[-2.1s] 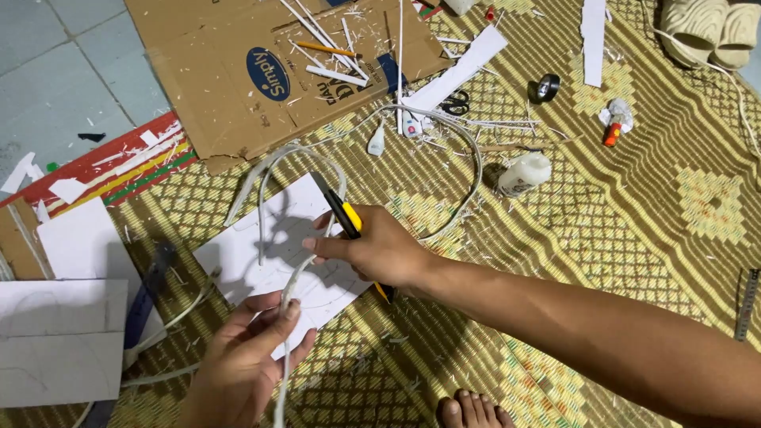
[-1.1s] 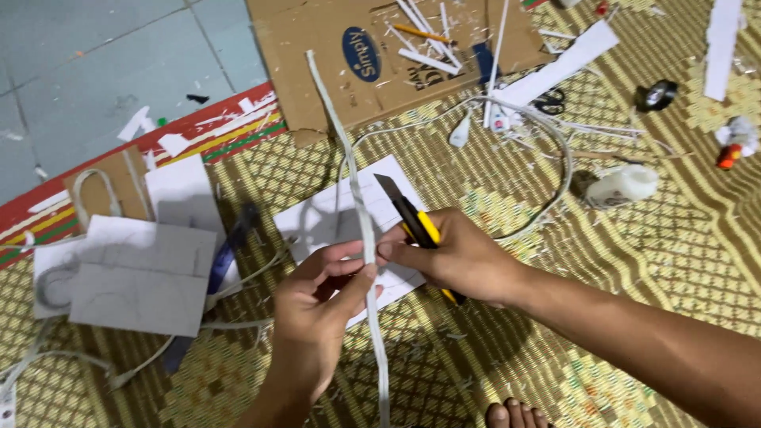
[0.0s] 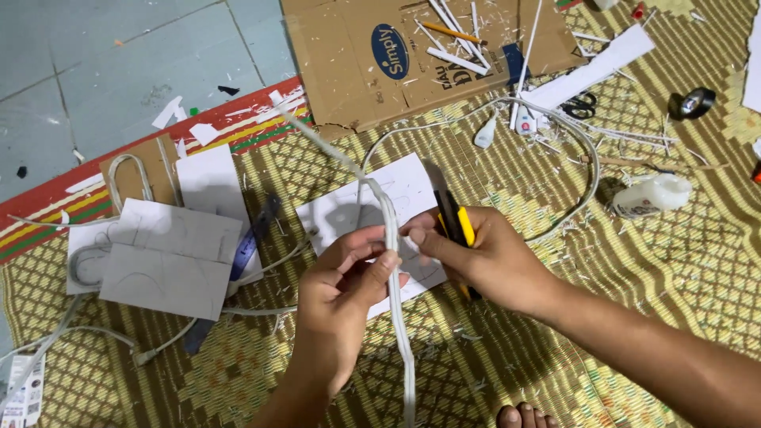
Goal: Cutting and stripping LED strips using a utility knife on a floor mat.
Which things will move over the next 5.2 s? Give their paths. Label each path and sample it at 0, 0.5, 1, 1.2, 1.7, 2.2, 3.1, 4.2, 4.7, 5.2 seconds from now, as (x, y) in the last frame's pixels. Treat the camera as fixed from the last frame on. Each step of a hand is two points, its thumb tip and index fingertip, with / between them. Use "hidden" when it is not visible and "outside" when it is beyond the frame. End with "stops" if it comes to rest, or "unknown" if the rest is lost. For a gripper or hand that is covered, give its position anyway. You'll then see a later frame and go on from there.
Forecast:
yellow and black utility knife: (459, 228) (402, 260) (395, 275) (400, 272) (400, 286) (402, 284) (420, 274) (475, 238) (500, 259) (499, 270)
loose white LED strip: (392, 244) (327, 278) (330, 278) (333, 276) (319, 280) (326, 286) (275, 329) stops
square white board with serpentine LED strip: (170, 258) (170, 258) (170, 258) (170, 258) (170, 258) (170, 258) (173, 271) (373, 244) (415, 240) (451, 250)
left hand: (390, 262)/(393, 234) (355, 272)/(362, 249) (347, 279)/(359, 258) (348, 282)/(362, 262) (337, 291)/(356, 278) (345, 297)/(358, 276) (226, 302)/(179, 267) (237, 267)/(309, 266) (284, 236)/(362, 240) (377, 254)/(420, 238)
right hand: (423, 246)/(412, 244) (390, 270)/(420, 270) (381, 284)/(407, 282) (387, 280)/(414, 275) (385, 296)/(406, 297) (387, 291)/(406, 281) (398, 284)/(411, 293) (448, 243)/(452, 257) (486, 243)/(474, 250) (488, 250)/(469, 257)

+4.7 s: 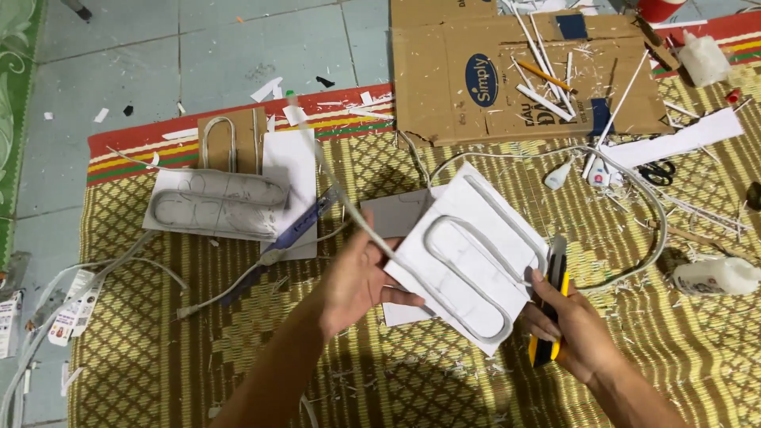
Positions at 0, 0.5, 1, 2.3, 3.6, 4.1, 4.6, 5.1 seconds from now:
yellow and black utility knife: (552, 297) (545, 310) (540, 315) (627, 361) hidden hidden (723, 337) (488, 303)
loose white LED strip: (413, 152) (413, 152) (413, 152) (413, 152) (413, 152) (413, 152) (385, 276) (366, 298)
square white board with serpentine LED strip: (468, 257) (503, 274) (513, 273) (595, 269) hidden hidden hidden hidden
left hand: (361, 216)/(422, 241) (455, 247)/(485, 250) (518, 293)/(525, 325) (387, 200)/(420, 197) (369, 252)/(384, 252) (354, 272)/(369, 270) (354, 310)/(343, 301) (352, 308)/(348, 302)
right hand: (540, 277)/(526, 282) (538, 287)/(515, 289) (521, 292)/(498, 282) (662, 305)/(636, 294) unknown

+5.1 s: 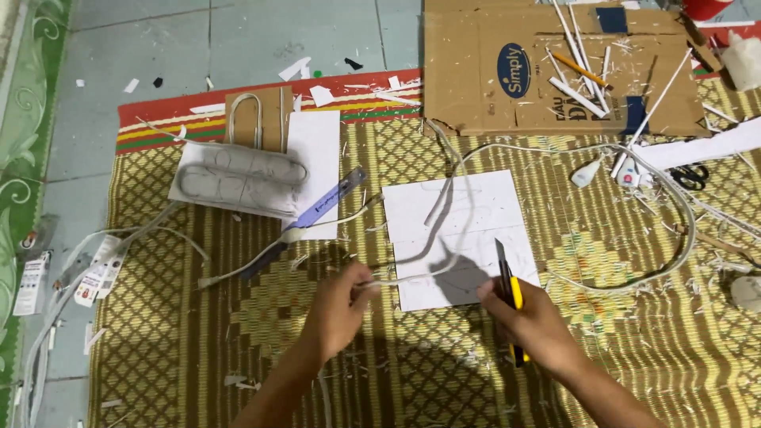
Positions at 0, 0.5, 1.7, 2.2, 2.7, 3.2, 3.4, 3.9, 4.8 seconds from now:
yellow and black utility knife: (511, 297) (499, 240) (459, 207) (484, 233) (488, 237) (489, 246) (469, 281) (460, 292) (562, 245)
loose white LED strip: (392, 282) (444, 265) (419, 192) (422, 230) (453, 277) (421, 270) (424, 265) (429, 270) (378, 275)
left hand: (375, 292)/(371, 285) (419, 281)/(445, 255) (415, 217)/(418, 213) (419, 250)/(422, 242) (447, 301)/(459, 302) (424, 281)/(441, 293) (421, 277)/(436, 299) (420, 281)/(438, 296) (374, 286)/(385, 318)
right hand: (483, 291)/(482, 308) (456, 252)/(450, 236) (428, 216)/(425, 193) (454, 227)/(443, 227) (449, 244)/(440, 242) (468, 240)/(460, 263) (459, 282)/(467, 298) (443, 292)/(467, 308) (548, 245)/(541, 260)

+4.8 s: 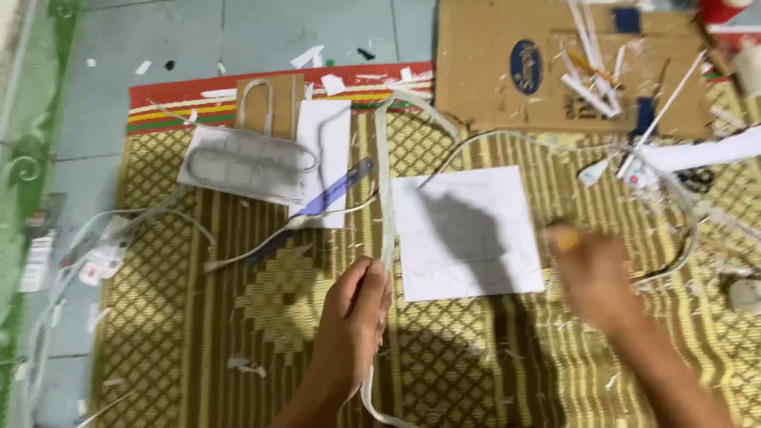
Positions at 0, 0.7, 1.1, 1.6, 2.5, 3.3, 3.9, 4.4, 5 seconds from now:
yellow and black utility knife: (567, 239) (455, 275) (475, 273) (491, 265) (451, 290) (440, 295) (433, 299) (439, 300) (443, 302)
loose white LED strip: (386, 256) (421, 255) (441, 258) (390, 256) (415, 280) (391, 293) (405, 274) stops
left hand: (380, 268)/(390, 300) (410, 271)/(426, 293) (427, 280)/(441, 310) (382, 271)/(409, 285) (407, 276)/(416, 310) (378, 303)/(386, 346) (393, 276)/(412, 296) (398, 282)/(413, 304) (399, 288)/(419, 304)
right hand: (553, 238)/(545, 252) (440, 276)/(459, 280) (464, 277)/(481, 278) (479, 264)/(482, 276) (437, 292)/(460, 294) (622, 188)/(600, 225) (416, 301)/(436, 310) (421, 302)/(440, 311) (424, 301)/(443, 309)

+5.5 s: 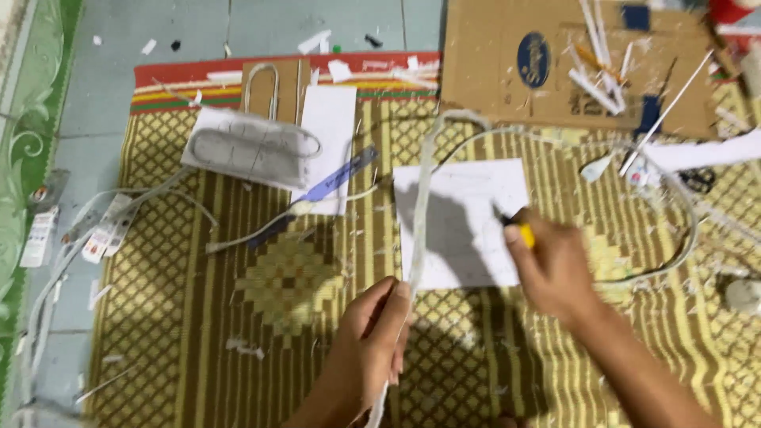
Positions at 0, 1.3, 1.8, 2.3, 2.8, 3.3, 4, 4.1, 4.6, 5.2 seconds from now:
yellow and black utility knife: (523, 234) (459, 231) (509, 211) (479, 233) (486, 203) (494, 190) (487, 200) (485, 200) (451, 252) (438, 276)
loose white LED strip: (415, 267) (432, 249) (436, 235) (440, 245) (436, 243) (432, 236) (433, 232) (429, 232) (409, 252) (411, 264)
left hand: (404, 291)/(417, 320) (436, 295)/(444, 292) (415, 260)/(416, 278) (433, 270)/(435, 275) (416, 272)/(433, 279) (420, 262)/(429, 279) (421, 270)/(428, 245) (420, 266)/(428, 244) (403, 254)/(414, 233) (399, 275)/(416, 251)
right hand: (512, 232)/(496, 218) (421, 236)/(416, 241) (479, 185)/(457, 211) (443, 211)/(446, 226) (467, 175)/(445, 180) (463, 175)/(443, 168) (453, 194)/(429, 173) (449, 195)/(426, 178) (436, 254)/(452, 267) (424, 280)/(445, 271)

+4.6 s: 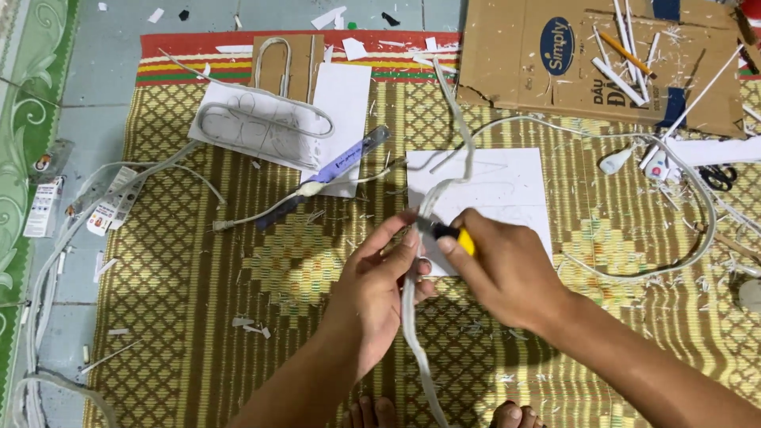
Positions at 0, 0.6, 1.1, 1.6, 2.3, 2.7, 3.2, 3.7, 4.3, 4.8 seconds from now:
yellow and black utility knife: (460, 239) (444, 263) (573, 197) (447, 269) (492, 256) (456, 272) (547, 208) (456, 270) (478, 254) (482, 263)
loose white LED strip: (416, 238) (417, 250) (409, 252) (418, 251) (425, 257) (428, 253) (414, 253) (426, 251) (429, 253) (438, 252)
left hand: (411, 240)/(421, 218) (406, 262)/(423, 237) (391, 283)/(406, 254) (409, 269)/(418, 241) (408, 286)/(426, 252) (421, 269)/(430, 241) (399, 287)/(410, 261) (421, 264)/(437, 233) (421, 275)/(438, 239) (425, 283)/(442, 246)
right hand: (445, 241)/(460, 254) (431, 266)/(451, 258) (564, 195)/(568, 209) (435, 270)/(454, 271) (480, 257)/(480, 258) (445, 272)/(460, 272) (533, 202)/(529, 188) (442, 271)/(457, 275) (453, 256)/(466, 259) (465, 249)/(436, 217)

